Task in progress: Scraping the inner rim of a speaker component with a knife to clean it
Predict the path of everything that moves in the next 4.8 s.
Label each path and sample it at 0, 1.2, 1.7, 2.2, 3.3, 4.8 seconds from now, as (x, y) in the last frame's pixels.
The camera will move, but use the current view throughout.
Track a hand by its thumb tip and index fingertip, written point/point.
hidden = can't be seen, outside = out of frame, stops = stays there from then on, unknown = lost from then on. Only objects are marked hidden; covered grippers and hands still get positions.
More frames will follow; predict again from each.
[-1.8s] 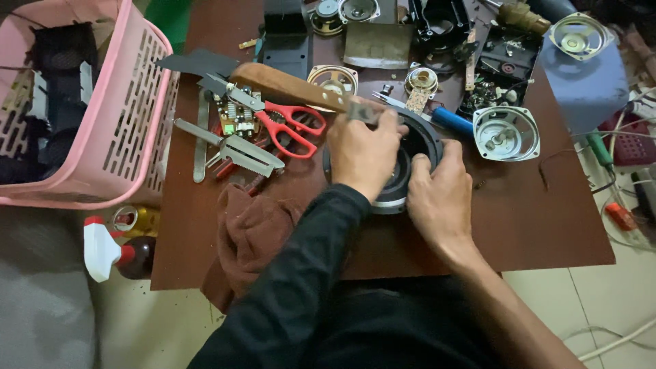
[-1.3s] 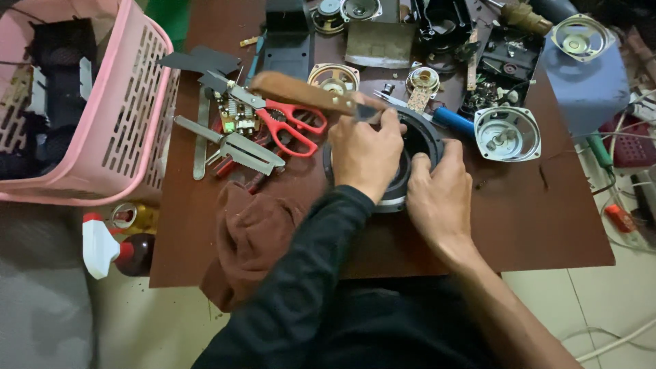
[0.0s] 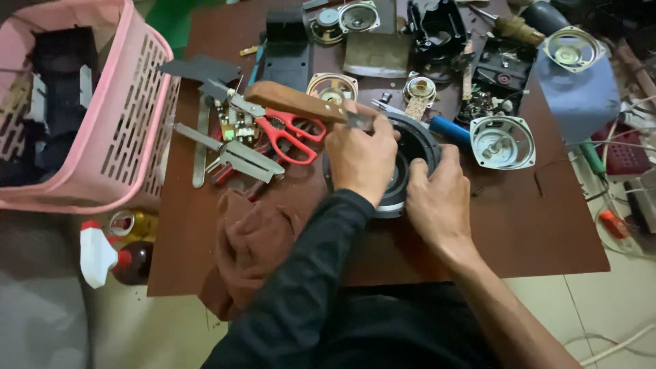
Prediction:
wooden-handled knife: (328, 112) (328, 112) (343, 115) (362, 124) (336, 112) (354, 117)
left hand: (374, 117)/(373, 116) (374, 117)/(374, 117) (376, 117)/(380, 115) (394, 124)/(389, 118) (374, 117)/(372, 115) (383, 115)/(384, 118)

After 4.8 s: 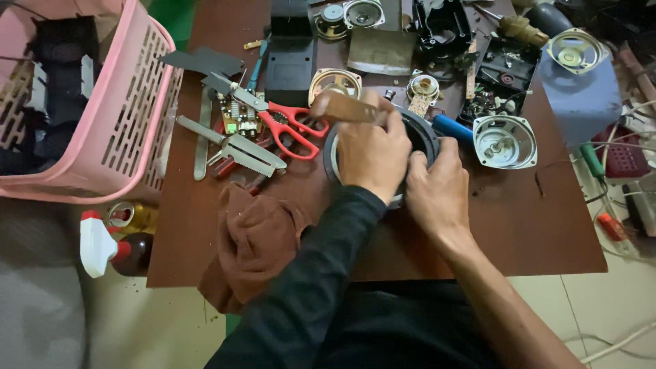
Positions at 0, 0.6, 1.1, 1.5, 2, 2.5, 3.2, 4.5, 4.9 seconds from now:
wooden-handled knife: (362, 112) (245, 184) (238, 188) (263, 183) (246, 170) (253, 166) (280, 181) (299, 121) (289, 122)
left hand: (391, 110)/(392, 114) (349, 162)/(344, 159) (321, 168)/(319, 165) (337, 168)/(336, 163) (311, 156)/(301, 157) (304, 146)/(317, 152) (314, 148)/(320, 153) (325, 121)/(331, 128) (316, 127)/(322, 133)
right hand: (422, 156)/(428, 144) (367, 149)/(356, 135) (405, 118)/(397, 160) (368, 149)/(370, 176) (323, 166)/(408, 102) (320, 174)/(380, 103) (324, 169)/(377, 109) (333, 200)/(368, 108) (338, 205)/(363, 93)

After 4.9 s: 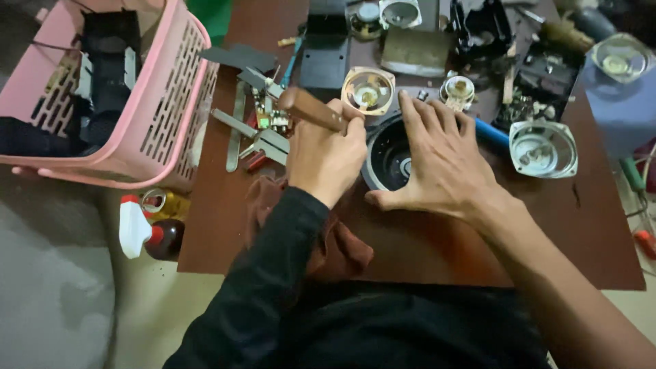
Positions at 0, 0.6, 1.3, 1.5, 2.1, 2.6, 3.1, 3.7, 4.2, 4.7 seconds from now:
wooden-handled knife: (326, 117) (314, 122) (294, 123) (298, 119) (297, 129) (292, 137) (291, 138) (292, 126) (289, 138) (324, 179)
left hand: (353, 123)/(358, 129) (349, 124)/(355, 134) (340, 130)/(348, 137) (342, 128)/(353, 135) (338, 135)/(351, 137) (335, 141)/(344, 144) (338, 138)/(347, 143) (344, 129)/(353, 136) (341, 138)/(348, 141) (364, 137)/(371, 143)
right hand: (369, 202)/(401, 91) (371, 201)/(401, 92) (373, 202)/(398, 95) (372, 204)/(396, 93) (373, 201)/(397, 93) (372, 202)/(395, 95) (371, 200)/(397, 94) (369, 199)/(396, 94) (370, 200)/(398, 94) (371, 179)/(423, 100)

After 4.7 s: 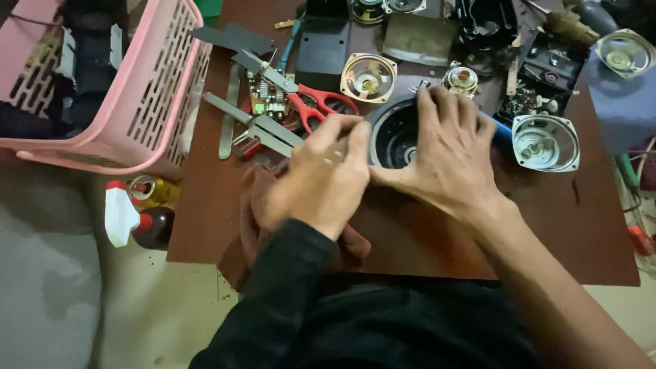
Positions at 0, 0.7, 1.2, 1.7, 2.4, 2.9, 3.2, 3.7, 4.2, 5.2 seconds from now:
wooden-handled knife: (318, 171) (428, 187) (377, 159) (409, 195) (417, 205) (415, 205) (423, 205) (422, 201) stops
large round black speaker frame: (418, 142) (396, 167) (391, 168) (390, 166) stops
left hand: (361, 128)/(367, 135) (433, 137)/(434, 134) (433, 136)/(430, 142) (436, 149)/(432, 149) (428, 163)/(437, 153) (421, 162)/(436, 151) (432, 160)/(434, 146) (425, 159)/(432, 147) (428, 157)/(435, 144) (425, 152)/(435, 144)
right hand: (366, 172)/(422, 91) (436, 146)/(448, 146) (430, 166)/(428, 147) (435, 165)/(432, 151) (439, 163)/(435, 149) (439, 158)/(434, 150) stops

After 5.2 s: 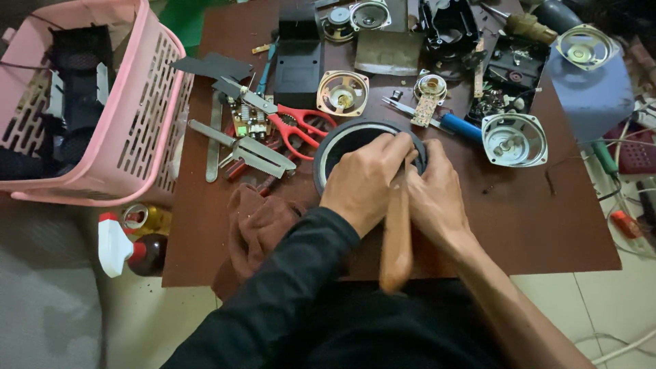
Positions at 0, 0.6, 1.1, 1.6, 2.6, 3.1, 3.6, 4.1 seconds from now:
wooden-handled knife: (398, 206) (391, 201) (396, 193) (402, 199) (390, 199) (394, 197) (385, 189) (379, 184)
left hand: (400, 158)/(409, 149) (405, 155)/(407, 153) (406, 147)/(398, 150) (405, 151)/(397, 150) (411, 150)/(408, 151) (401, 157)/(405, 147) (394, 137)/(401, 146) (398, 135)/(393, 135)

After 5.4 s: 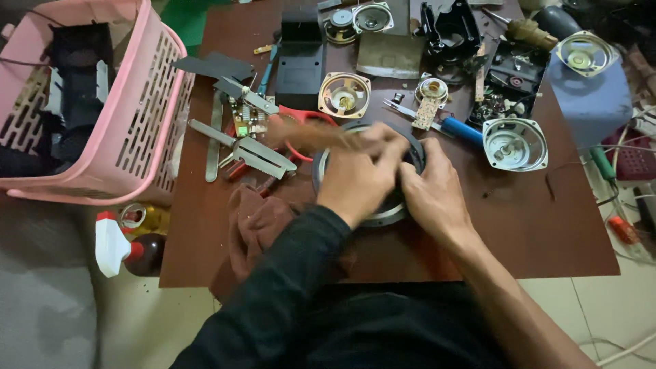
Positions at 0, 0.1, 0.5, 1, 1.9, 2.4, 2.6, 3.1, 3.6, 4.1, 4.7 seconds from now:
wooden-handled knife: (341, 140) (321, 111) (320, 106) (302, 80) (287, 73) (308, 70) (319, 69) (327, 63) (319, 69) (312, 67) (305, 72)
left hand: (406, 142)/(401, 147) (392, 135)/(386, 137) (377, 108)/(371, 113) (307, 61)/(334, 68) (298, 55)/(306, 92) (314, 50)/(327, 78) (324, 43)/(337, 75) (337, 35)/(348, 75) (332, 39)/(337, 76) (329, 41)/(333, 67) (319, 48)/(333, 75)
right hand: (407, 165)/(408, 153) (403, 163)/(406, 150) (403, 164)/(406, 151) (398, 161)/(391, 152) (394, 155)/(389, 150) (394, 156)/(392, 153) (396, 156)/(396, 155) (397, 157)/(404, 159) (394, 154)/(393, 153) (394, 154)/(398, 156) (394, 155)/(393, 154)

